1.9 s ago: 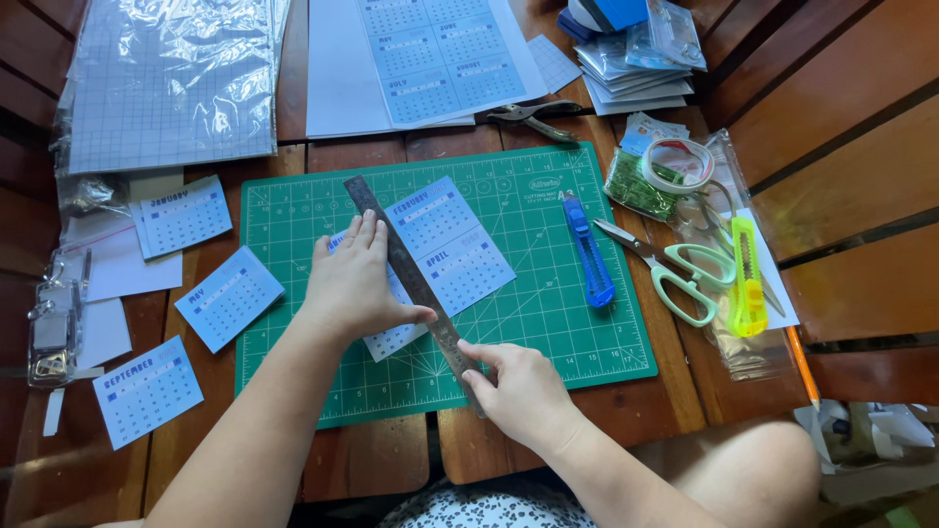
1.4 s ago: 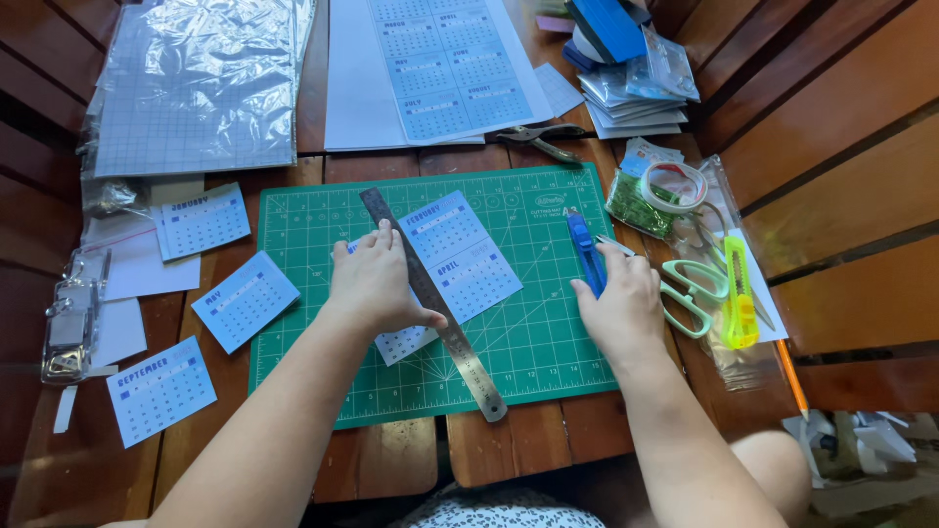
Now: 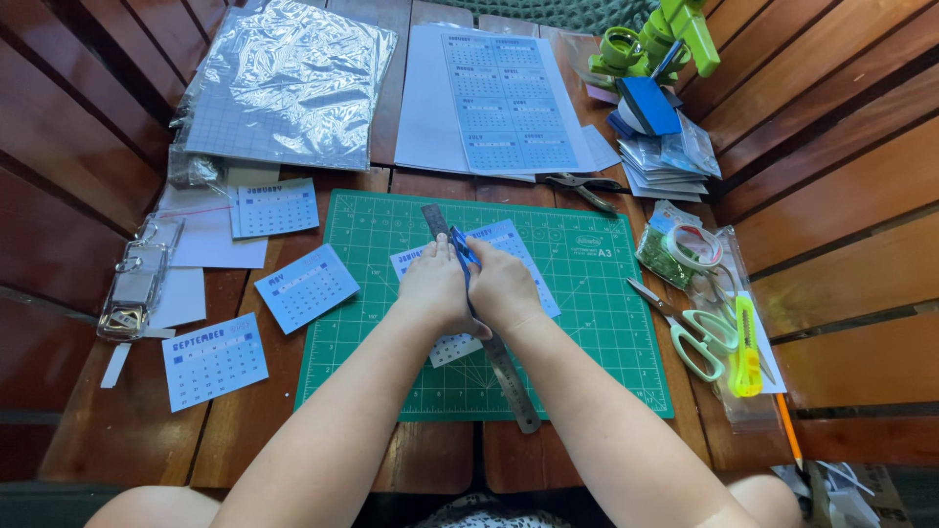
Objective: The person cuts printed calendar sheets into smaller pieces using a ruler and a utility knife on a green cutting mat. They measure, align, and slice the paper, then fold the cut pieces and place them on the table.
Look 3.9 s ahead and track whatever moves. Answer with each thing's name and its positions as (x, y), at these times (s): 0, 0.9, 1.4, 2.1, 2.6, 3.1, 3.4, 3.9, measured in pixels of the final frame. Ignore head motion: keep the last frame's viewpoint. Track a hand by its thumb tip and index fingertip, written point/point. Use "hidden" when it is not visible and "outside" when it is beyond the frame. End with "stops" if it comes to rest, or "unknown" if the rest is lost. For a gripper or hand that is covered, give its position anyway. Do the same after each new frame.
metal ruler: (480, 318) (478, 316) (477, 313) (476, 315) (477, 316) (474, 308) (473, 307) (511, 273)
blue utility knife: (469, 264) (476, 291) (503, 337) (547, 387) (647, 328) (653, 337) stops
blue calendar sheet with January heading: (477, 286) (475, 288) (475, 289) (473, 289) (474, 290) (472, 291) (464, 289) (450, 287)
left hand: (485, 337)/(450, 245) (484, 332)/(451, 245) (494, 336)/(450, 246) (493, 342)/(449, 239) (455, 304)/(415, 246) (445, 287)/(416, 248) (429, 255)/(415, 250) (423, 248)/(425, 237)
right hand: (474, 264)/(467, 238) (480, 288)/(473, 266) (515, 341)/(500, 315) (550, 399)/(533, 367) (627, 333)/(643, 317) (497, 388)/(509, 334) (503, 387)/(508, 334) (537, 357)/(527, 341)

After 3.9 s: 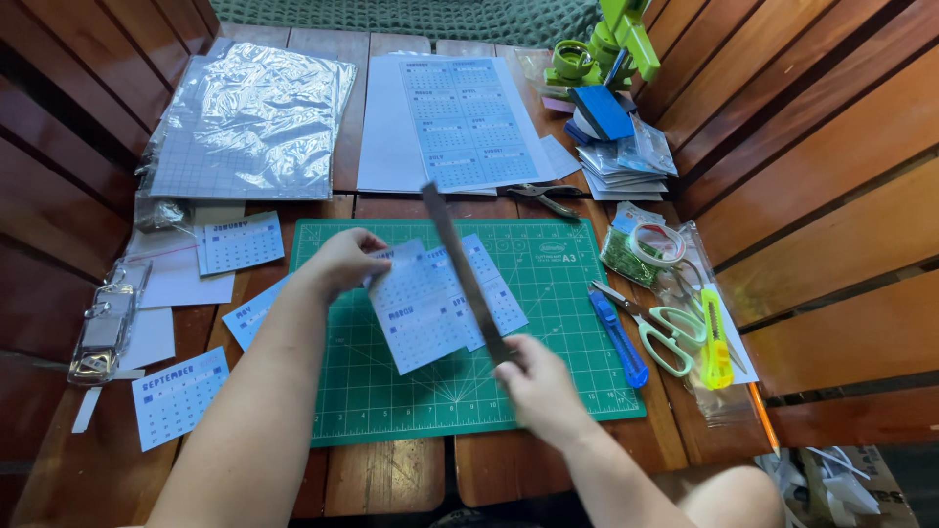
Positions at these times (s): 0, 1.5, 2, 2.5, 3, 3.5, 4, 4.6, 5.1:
metal ruler: (471, 285) (560, 283) stops
blue calendar sheet with January heading: (417, 304) (465, 253) (463, 262) (466, 260) (466, 258) (465, 261) stops
left hand: (386, 268)/(388, 257) (424, 261)/(413, 257) (421, 261)/(417, 218) (425, 262)/(431, 235) (424, 260)/(420, 244) (427, 258)/(427, 256) (430, 260)/(419, 252) (419, 261)/(434, 242) (420, 261)/(429, 252)
right hand: (501, 365)/(492, 350) (497, 263)/(523, 225) (505, 265)/(511, 226) (504, 262)/(521, 222) (508, 259)/(512, 245) (507, 263)/(513, 246) (504, 264)/(505, 252) (500, 265)/(499, 230) (501, 266)/(490, 247)

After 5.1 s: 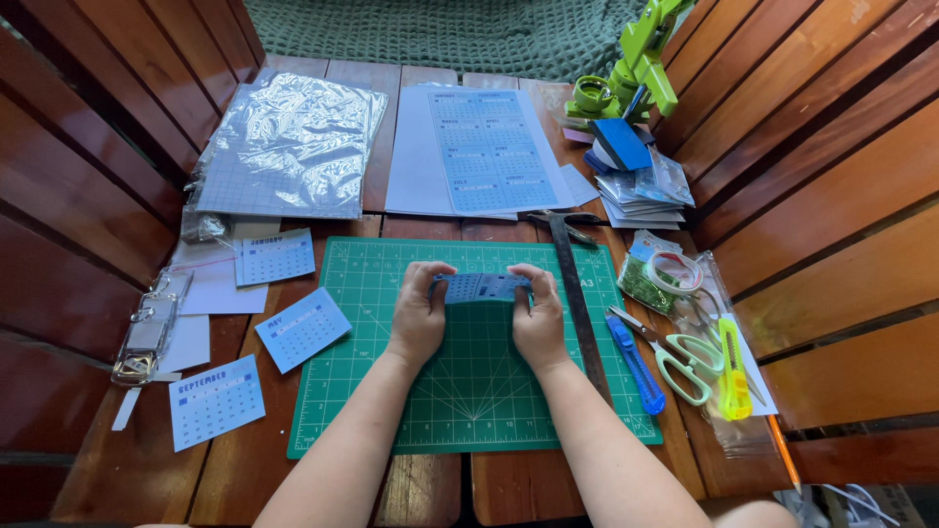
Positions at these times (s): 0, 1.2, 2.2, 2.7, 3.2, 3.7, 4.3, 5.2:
metal ruler: (580, 311) (580, 311) (580, 310) (566, 314) (513, 317) (463, 335) stops
blue calendar sheet with January heading: (481, 287) (463, 288) (465, 294) (462, 297) (454, 296) (465, 293) stops
left hand: (444, 283)/(454, 275) (433, 297)/(392, 258) (445, 296)/(447, 295) (442, 290)/(442, 284) (446, 304)/(443, 305) (454, 312)/(445, 282) stops
right hand: (522, 290)/(512, 271) (503, 287)/(519, 253) (583, 377)/(608, 347) (586, 378)/(601, 353) (526, 403)/(526, 370) (477, 404)/(481, 366) (484, 396)/(478, 370) (490, 392)/(482, 368)

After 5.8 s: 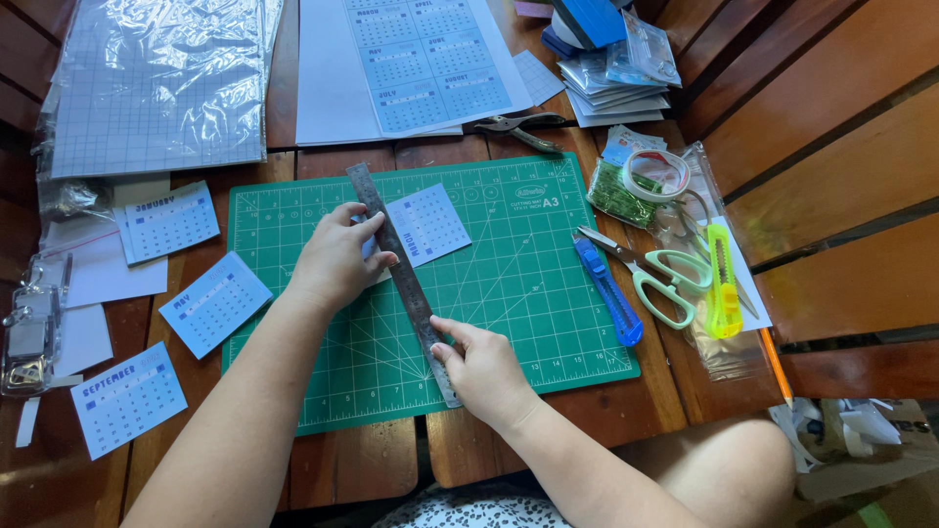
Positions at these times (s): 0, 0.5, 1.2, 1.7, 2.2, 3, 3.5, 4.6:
blue utility knife: (607, 290) (607, 290) (607, 290) (600, 281) (582, 264) (394, 235) (382, 235) (410, 296)
blue calendar sheet with January heading: (411, 230) (412, 229) (411, 229) (411, 229) (408, 231) (419, 212) (417, 209) (410, 231)
left hand: (391, 255)/(384, 216) (390, 255)/(382, 216) (394, 263)/(383, 214) (399, 269)/(381, 215) (399, 275)/(376, 218) (399, 264)/(385, 215) (385, 242)/(387, 214) (399, 269)/(381, 215)
right hand: (439, 346)/(433, 320) (438, 346)/(433, 320) (440, 347)/(432, 320) (581, 294)/(607, 258) (571, 273)/(582, 248) (403, 235)/(395, 207) (391, 238)/(386, 211) (428, 301)/(415, 273)

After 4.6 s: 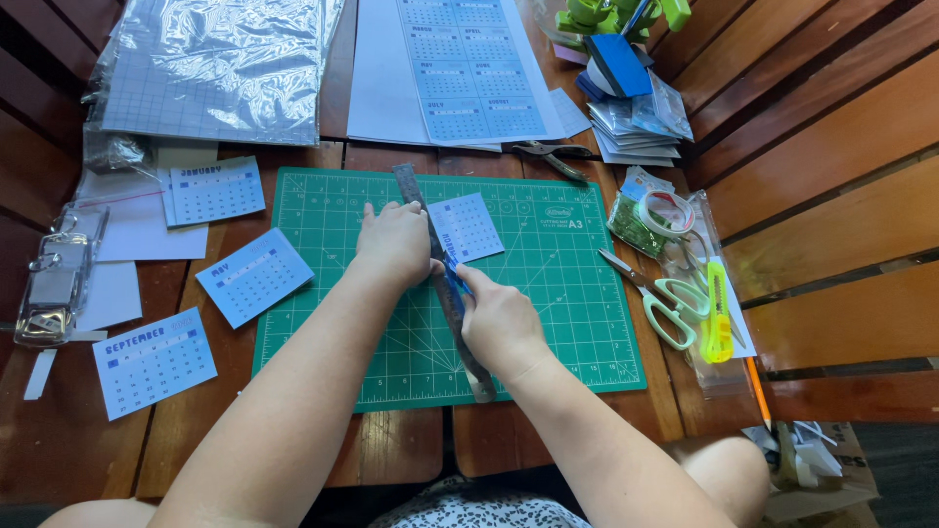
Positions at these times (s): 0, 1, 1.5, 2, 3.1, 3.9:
blue utility knife: (461, 290) (590, 289) stops
blue calendar sheet with January heading: (449, 233) (403, 247) (402, 245) (401, 224) (468, 233) (466, 237)
left hand: (435, 268)/(422, 215) (412, 273)/(377, 215) (419, 259)/(383, 207) (387, 215)/(384, 172) (437, 232)/(432, 207) (470, 247)/(388, 202)
right hand: (471, 299)/(458, 271) (590, 294)/(607, 273) (586, 299)/(606, 276) (568, 282)/(574, 265) (489, 231)/(481, 227) (484, 238)/(482, 231)

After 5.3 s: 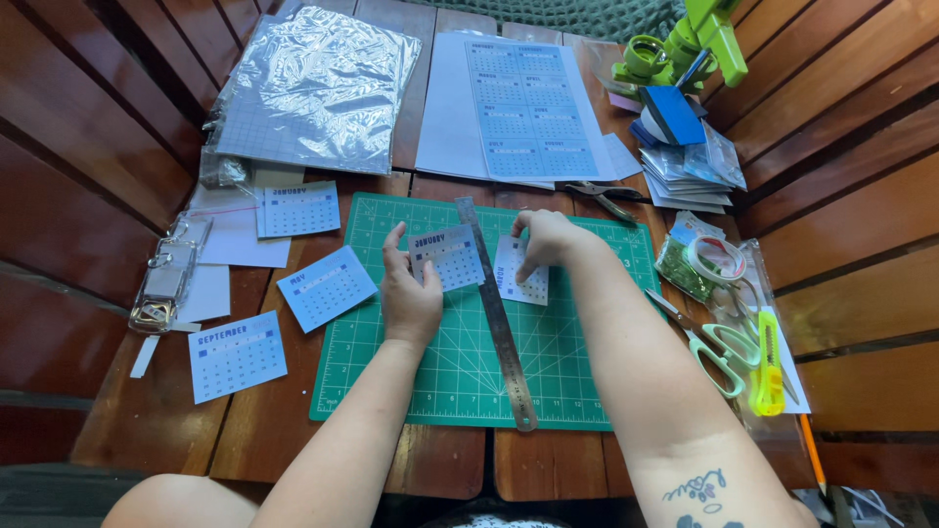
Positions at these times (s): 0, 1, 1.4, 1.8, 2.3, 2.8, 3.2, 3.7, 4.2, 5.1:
blue calendar sheet with January heading: (446, 260) (458, 263) (461, 268) (465, 263) (509, 252) (507, 264) (509, 265) (539, 281) (558, 283) (558, 283)
blue March calendar card: (522, 270) (493, 261) (494, 265) (512, 260) (551, 237) (514, 239) (516, 242) (541, 262) (560, 267) (560, 267)
blue May calendar card: (326, 287) (326, 287) (326, 287) (326, 287) (326, 287) (326, 287) (329, 292) (331, 288) (442, 294) (499, 268)
left hand: (427, 270)/(401, 227) (470, 273)/(472, 270) (480, 276)/(465, 274) (496, 280)/(457, 276) (486, 260)/(506, 249) (459, 258)/(445, 240) (332, 298)/(318, 247) (337, 292)/(325, 255) (433, 285)/(445, 255) (473, 260)/(476, 255)
right hand: (517, 282)/(516, 239) (505, 264)/(498, 256) (507, 271)/(497, 264) (518, 268)/(511, 264) (552, 261)/(539, 246) (522, 260)/(536, 255) (522, 264)/(553, 242) (551, 282)/(574, 241) (451, 303)/(473, 236) (503, 270)/(518, 242)

